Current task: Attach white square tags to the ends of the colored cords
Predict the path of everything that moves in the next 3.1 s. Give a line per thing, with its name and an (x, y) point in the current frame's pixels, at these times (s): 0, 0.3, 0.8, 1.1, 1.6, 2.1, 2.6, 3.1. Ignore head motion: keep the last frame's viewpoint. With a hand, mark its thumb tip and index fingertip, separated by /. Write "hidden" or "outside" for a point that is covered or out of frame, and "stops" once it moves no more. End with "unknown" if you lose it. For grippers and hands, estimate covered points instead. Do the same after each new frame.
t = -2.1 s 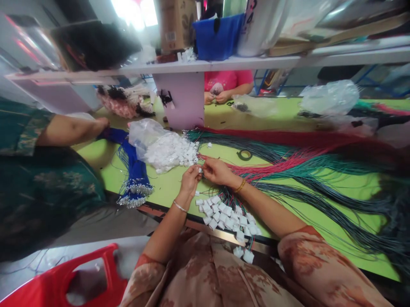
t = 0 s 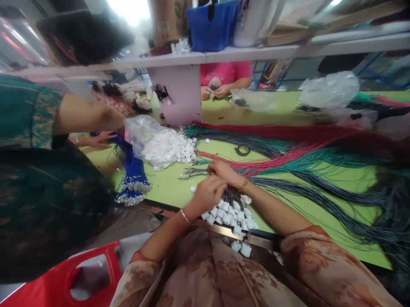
left hand: (226, 188)/(230, 187) (203, 177)/(205, 178) (200, 179)/(204, 180) (185, 163)/(186, 161) (189, 158)/(187, 157) (191, 159)/(190, 158) (194, 161)/(191, 162) (189, 164)/(188, 164)
right hand: (212, 173)/(209, 174) (211, 174)/(210, 172) (194, 159)/(195, 161) (196, 161)/(197, 163) (198, 160)/(201, 164) (200, 164)/(202, 166) (199, 165)/(200, 168) (207, 161)/(206, 160)

